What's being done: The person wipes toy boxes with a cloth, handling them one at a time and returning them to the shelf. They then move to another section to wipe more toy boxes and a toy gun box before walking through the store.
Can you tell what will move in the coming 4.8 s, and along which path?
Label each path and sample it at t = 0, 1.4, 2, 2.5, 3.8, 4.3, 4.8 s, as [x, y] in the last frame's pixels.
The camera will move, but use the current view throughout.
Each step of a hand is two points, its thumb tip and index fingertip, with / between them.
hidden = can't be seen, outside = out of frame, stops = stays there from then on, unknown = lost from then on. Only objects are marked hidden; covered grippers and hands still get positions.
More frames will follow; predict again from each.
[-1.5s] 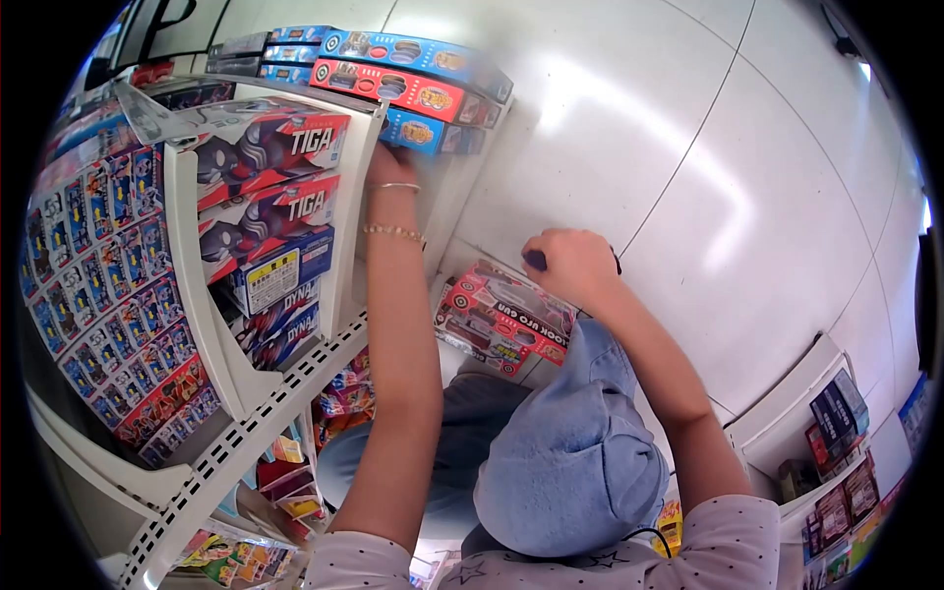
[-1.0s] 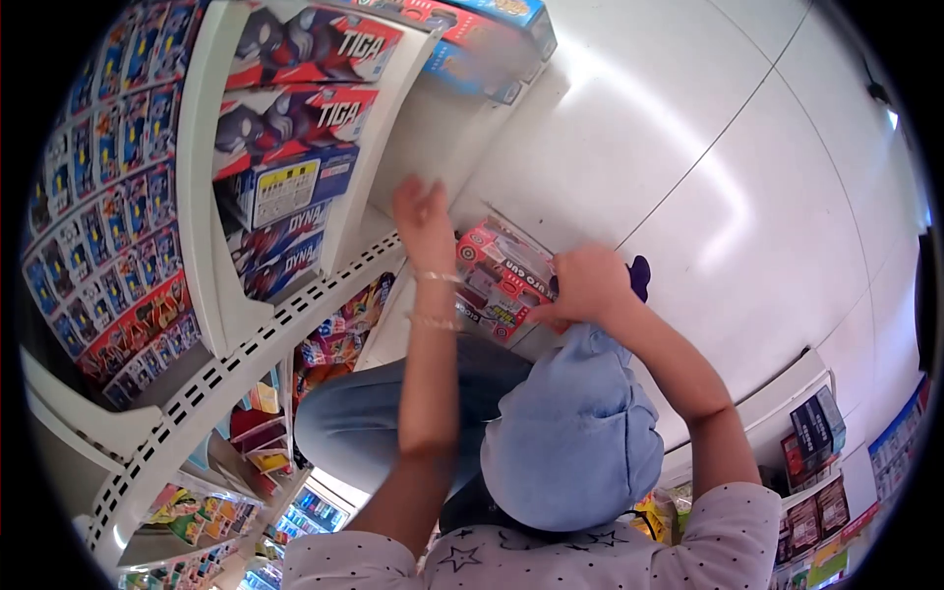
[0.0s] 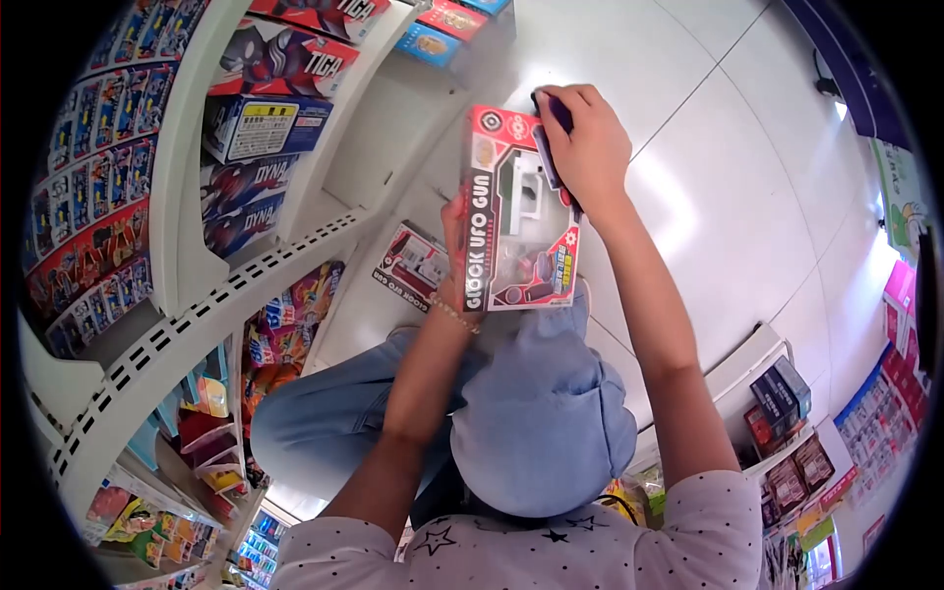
dark purple cloth: [555, 125] [559, 176] [607, 169] [586, 215] [514, 157] [518, 194] [469, 201]
red toy gun box: [524, 209] [542, 221] [532, 193] [508, 203] [411, 81] stops
red toy gun box: [420, 265] [420, 265] [420, 265] [420, 265] [420, 265] [430, 270] [519, 161]
left hand: [453, 190]/[508, 172] [492, 155]/[543, 151] [447, 167]/[524, 138] [464, 189]/[486, 179] [395, 53]/[372, 59] [451, 254]/[387, 281] [443, 192]/[488, 156]
right hand: [543, 110]/[542, 100] [513, 105]/[520, 90] [598, 81]/[591, 72] [580, 147]/[570, 148] [493, 203]/[514, 196] [514, 203]/[521, 181] [456, 273]/[443, 212]

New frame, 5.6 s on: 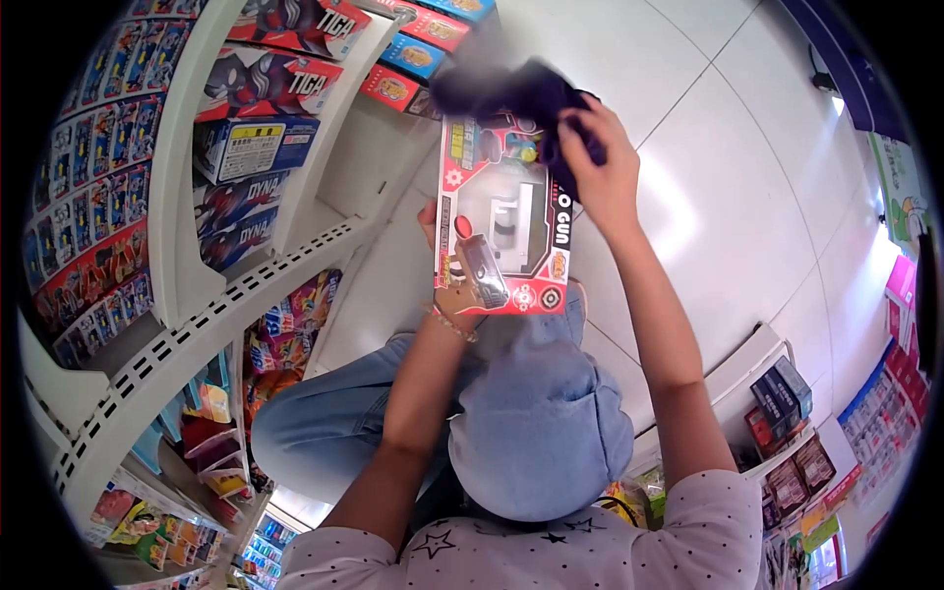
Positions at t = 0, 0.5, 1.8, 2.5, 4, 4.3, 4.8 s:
dark purple cloth: [531, 106] [603, 158] [487, 210] [569, 160] [440, 200] [442, 184] [451, 128]
red toy gun box: [503, 215] [534, 212] [526, 263] [504, 253] [372, 151] [379, 104] [372, 103]
left hand: [432, 196]/[491, 174] [490, 150]/[522, 150] [430, 199]/[482, 176] [381, 200]/[424, 164] [371, 166]/[360, 153] [355, 116]/[358, 113] [362, 120]/[353, 114]
right hand: [563, 140]/[564, 117] [627, 150]/[615, 134] [476, 271]/[491, 244] [571, 133]/[554, 133] [433, 208]/[452, 158] [433, 193]/[457, 130] [439, 110]/[505, 34]

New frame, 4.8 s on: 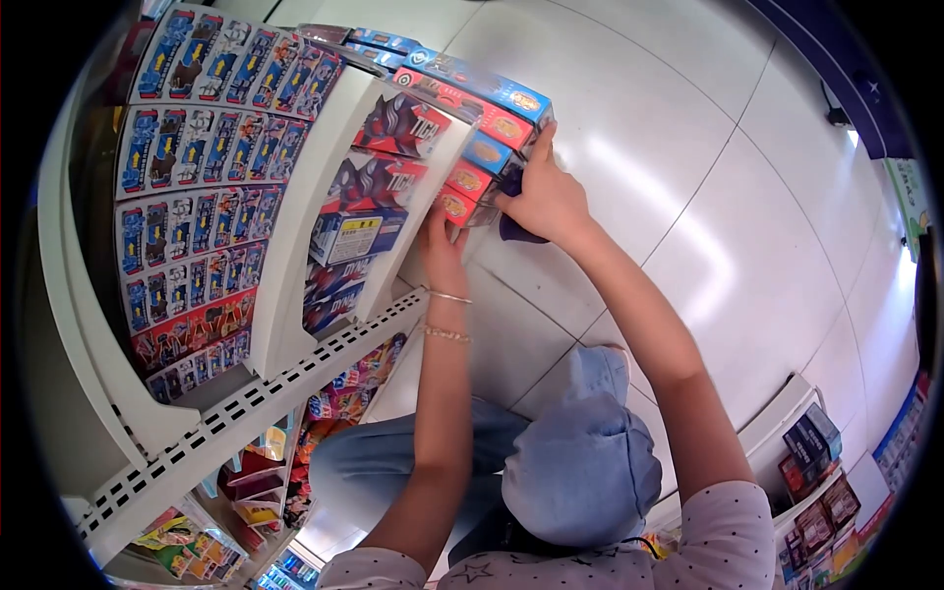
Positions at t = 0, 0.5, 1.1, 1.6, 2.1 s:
dark purple cloth: [515, 218] [517, 212] [662, 550] hidden hidden
left hand: [436, 206]/[425, 196] [425, 210]/[433, 203] outside/[504, 580] unknown
right hand: [505, 201]/[559, 129] [506, 207]/[576, 140] [694, 535]/[700, 510] unknown

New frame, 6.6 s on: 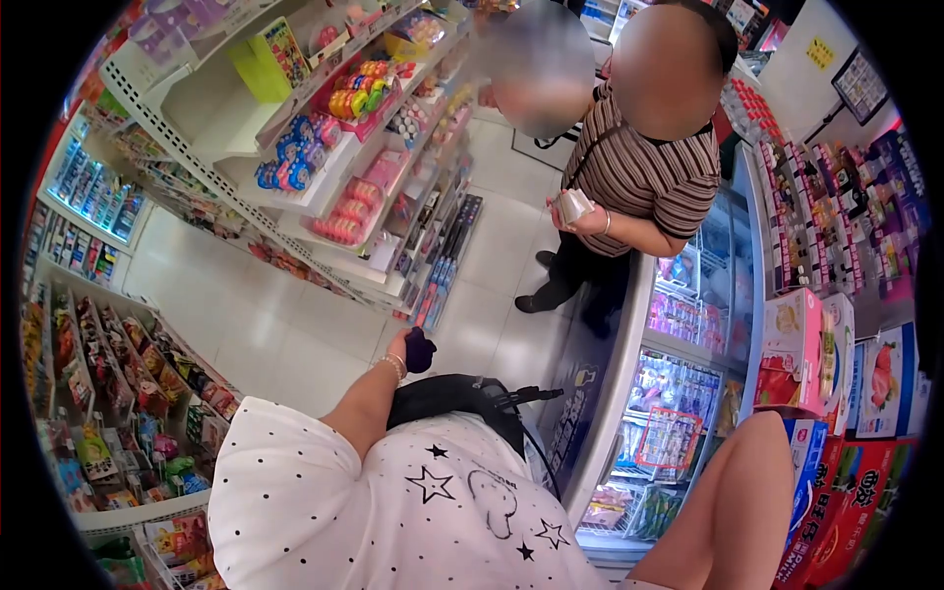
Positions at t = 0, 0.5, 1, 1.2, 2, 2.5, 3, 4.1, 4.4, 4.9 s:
dark purple cloth: hidden hidden [397, 340] [391, 329] [443, 265] [439, 222] [458, 165] [536, 112] [531, 61] [519, 52]

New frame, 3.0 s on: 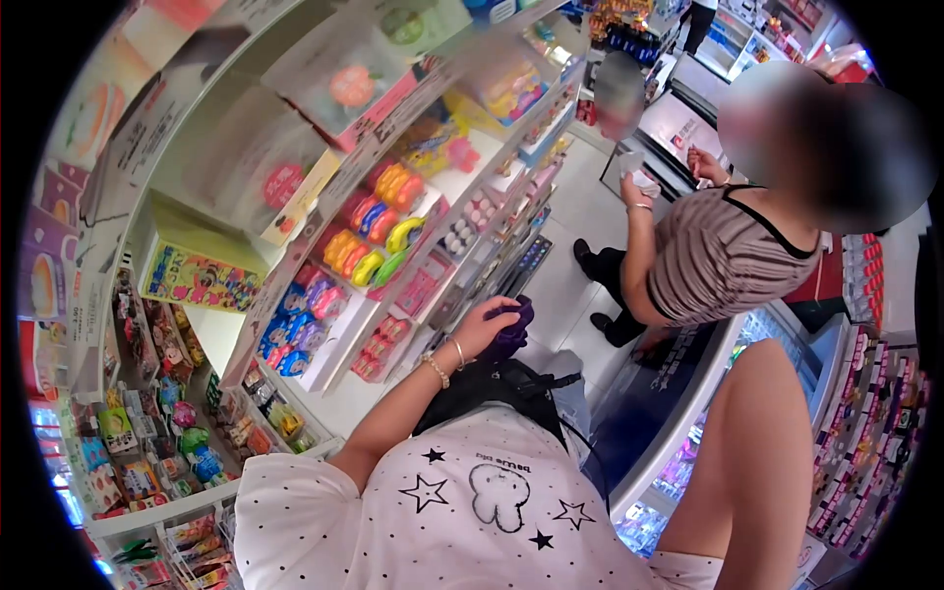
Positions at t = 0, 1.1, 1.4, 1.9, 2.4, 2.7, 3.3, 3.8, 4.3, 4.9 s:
dark purple cloth: [509, 327] [639, 236] [655, 147] [643, 127] [647, 142] [646, 142] [652, 137] [716, 143] [705, 127] [697, 113]
left hand: [516, 318]/[521, 310] [637, 208]/[638, 221] [647, 129]/[648, 142] [631, 108]/[634, 116] [629, 124]/[630, 128] [630, 124]/[628, 126] [647, 121]/[648, 127] [713, 129]/[709, 133] [704, 118]/[697, 119] [693, 102]/[684, 98]
right hand: [671, 304]/[683, 288] [706, 208]/[705, 210] [700, 129]/[699, 130] outside outside outside [729, 149]/[729, 150] [735, 215]/[736, 224] [735, 176]/[733, 183] [704, 106]/[696, 112]

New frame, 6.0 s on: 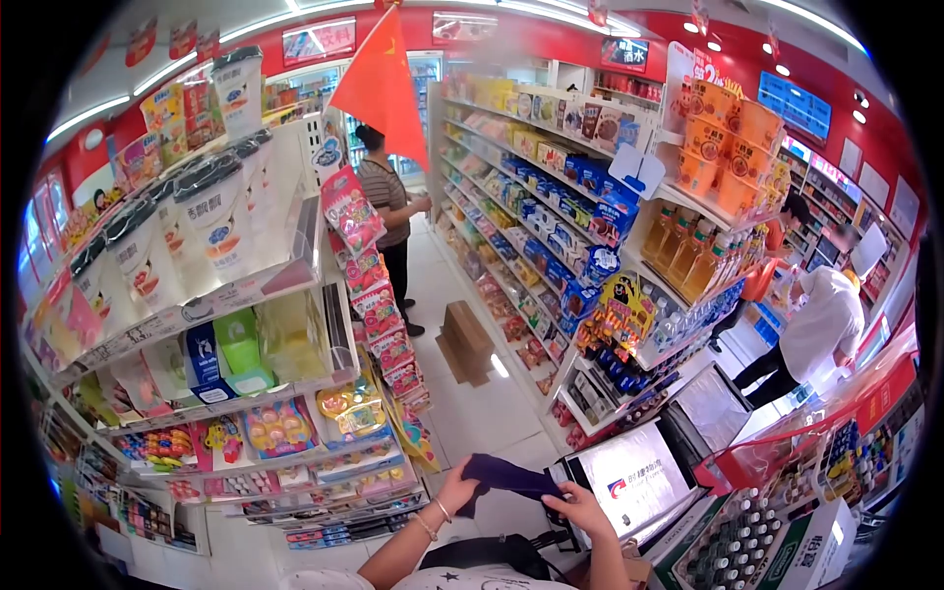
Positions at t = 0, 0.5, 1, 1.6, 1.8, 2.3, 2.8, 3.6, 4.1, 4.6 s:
dark purple cloth: [506, 479] [493, 472] [488, 415] [509, 333] [498, 341] [485, 370] [494, 369] [507, 356] [488, 398] [484, 394]
left hand: [482, 479]/[484, 459] [483, 464]/[495, 448] [499, 445]/[463, 402] [518, 340]/[509, 335] [508, 342]/[498, 336] [492, 366]/[483, 362] [501, 373]/[485, 368] [486, 380]/[483, 371] [472, 391]/[472, 387] [467, 393]/[469, 389]
right hand: [544, 501]/[550, 492] [486, 498]/[488, 477] [501, 421]/[489, 397] [516, 324]/[500, 313] [502, 307]/[492, 287] [474, 285]/[457, 281] [511, 358]/[505, 362] [519, 331]/[517, 333] [466, 289]/[439, 271] [449, 324]/[444, 324]

